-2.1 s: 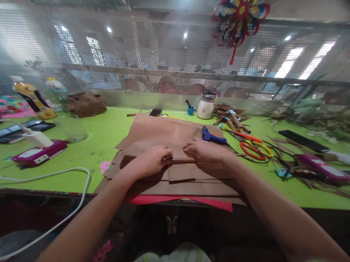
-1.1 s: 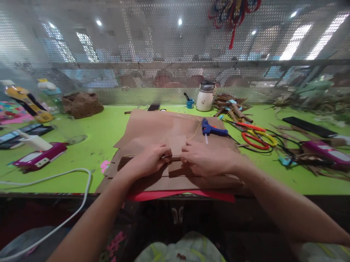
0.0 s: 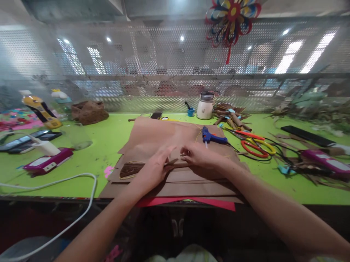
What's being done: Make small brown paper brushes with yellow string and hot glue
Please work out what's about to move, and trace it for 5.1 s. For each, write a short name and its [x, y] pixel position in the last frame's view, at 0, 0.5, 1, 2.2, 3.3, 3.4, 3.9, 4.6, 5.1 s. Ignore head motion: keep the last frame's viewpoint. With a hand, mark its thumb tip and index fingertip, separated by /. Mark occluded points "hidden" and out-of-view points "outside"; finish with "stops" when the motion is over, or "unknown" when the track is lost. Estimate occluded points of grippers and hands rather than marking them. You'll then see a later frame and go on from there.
brown paper brush with yellow string: [163, 166] [163, 167] [165, 166] [163, 166] [163, 165] [164, 164] [164, 160] [166, 157] [166, 154]
left hand: [173, 165]/[176, 153] [173, 165]/[173, 169] [174, 165]/[177, 163] [175, 164]/[176, 164] [176, 166]/[174, 166] [176, 165]/[174, 166] [176, 161]/[177, 157] [176, 159]/[175, 159] [174, 154]/[172, 156]
right hand: [184, 158]/[182, 156] [192, 167]/[188, 163] [195, 166]/[193, 163] [186, 165]/[189, 166] [186, 165]/[186, 168] [187, 166]/[186, 168] [185, 162]/[187, 165] [184, 159]/[187, 163] [188, 157]/[189, 158]

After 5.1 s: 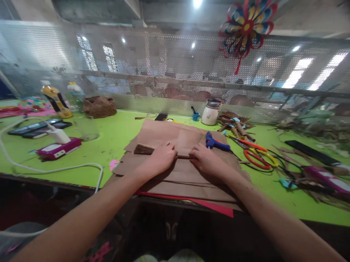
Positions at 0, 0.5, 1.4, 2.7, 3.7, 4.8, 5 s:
brown paper brush with yellow string: [170, 154] [170, 152] [171, 146] [184, 126] [179, 130] [186, 136] [185, 137]
left hand: [178, 155]/[175, 157] [176, 153]/[178, 153] [181, 151]/[180, 154] [184, 140]/[185, 140] [183, 134]/[186, 139] [190, 143]/[194, 146] [191, 143]/[193, 146]
right hand: [191, 160]/[192, 161] [190, 156]/[191, 158] [190, 158]/[192, 164] [191, 143]/[189, 148] [187, 149]/[189, 157] [192, 146]/[189, 141] [192, 148]/[187, 142]

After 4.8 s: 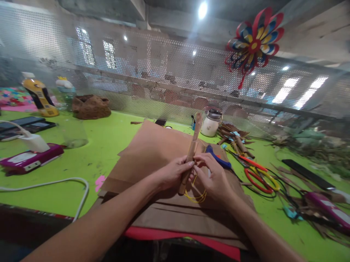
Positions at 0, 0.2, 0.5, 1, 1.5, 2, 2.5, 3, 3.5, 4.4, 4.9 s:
brown paper brush with yellow string: [190, 155] [189, 156] [188, 158] [185, 150] [183, 148] [189, 149] [188, 151] [184, 151] [185, 151] [189, 156] [188, 155]
left hand: [195, 164]/[199, 166] [196, 164]/[198, 167] [196, 164]/[197, 167] [190, 156]/[189, 160] [190, 155]/[191, 160] [191, 159]/[196, 162] [190, 158]/[195, 162] [186, 156]/[189, 158] [188, 158]/[187, 161] [190, 160]/[191, 164] [190, 160]/[189, 163]
right hand: [197, 167]/[194, 161] [196, 169]/[192, 162] [196, 169]/[192, 162] [193, 168]/[194, 172] [186, 172]/[186, 177] [189, 172]/[183, 175] [186, 175]/[187, 182] [217, 153]/[216, 159] unknown

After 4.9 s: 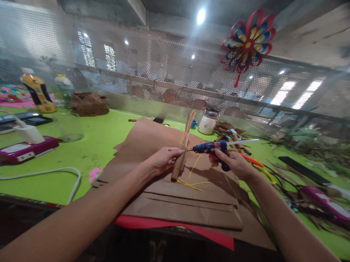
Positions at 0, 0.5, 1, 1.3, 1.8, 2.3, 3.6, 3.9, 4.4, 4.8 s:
blue hot glue gun: [211, 148] [211, 147] [211, 149] [211, 146] [211, 148] [210, 151] [207, 155] [208, 151] [208, 155] [208, 156]
left hand: [185, 152]/[184, 156] [184, 152]/[185, 154] [183, 151]/[186, 152] [183, 151]/[185, 152] [183, 149]/[186, 150] [183, 149]/[186, 150] [181, 147]/[183, 146] stops
right hand: [216, 152]/[213, 162] [216, 152]/[212, 160] [216, 154]/[215, 164] [216, 152]/[214, 161] [216, 154]/[215, 164] [215, 155]/[214, 165] [212, 161]/[213, 171] [212, 157]/[213, 166] [213, 161]/[215, 170] [213, 163]/[216, 171]

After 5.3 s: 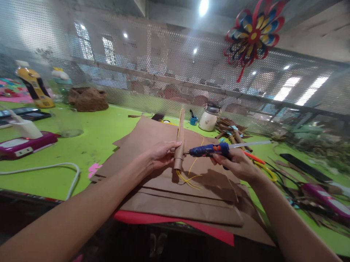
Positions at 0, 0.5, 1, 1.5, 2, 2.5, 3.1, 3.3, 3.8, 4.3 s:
blue hot glue gun: [211, 150] [212, 151] [209, 156] [212, 143] [217, 140] [216, 142] [217, 141] [216, 142] [217, 140] [216, 143]
right hand: [214, 157]/[217, 165] [216, 159]/[218, 166] [214, 162]/[216, 168] [215, 150]/[214, 158] [220, 146]/[217, 156] [220, 149]/[217, 157] [220, 148]/[217, 157] [219, 150]/[216, 157] [220, 147]/[217, 156] [219, 151]/[217, 159]

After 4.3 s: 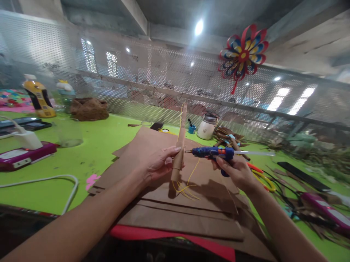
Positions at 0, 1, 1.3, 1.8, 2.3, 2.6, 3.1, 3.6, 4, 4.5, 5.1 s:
brown paper brush with yellow string: [179, 148] [180, 148] [180, 147] [181, 148] [180, 145] [180, 148] [178, 146] [178, 148] [176, 146] [175, 146] [174, 141]
blue hot glue gun: [214, 153] [216, 150] [215, 151] [213, 149] [212, 151] [215, 149] [211, 156] [211, 154] [208, 161] [218, 154] [206, 158]
right hand: [217, 161]/[216, 168] [218, 157]/[217, 166] [218, 158]/[216, 166] [216, 156]/[212, 164] [216, 157]/[212, 164] [217, 156]/[213, 165] [215, 162]/[210, 169] [214, 160]/[210, 168] [213, 167]/[212, 176] [214, 159]/[216, 157] [205, 155]/[202, 154]

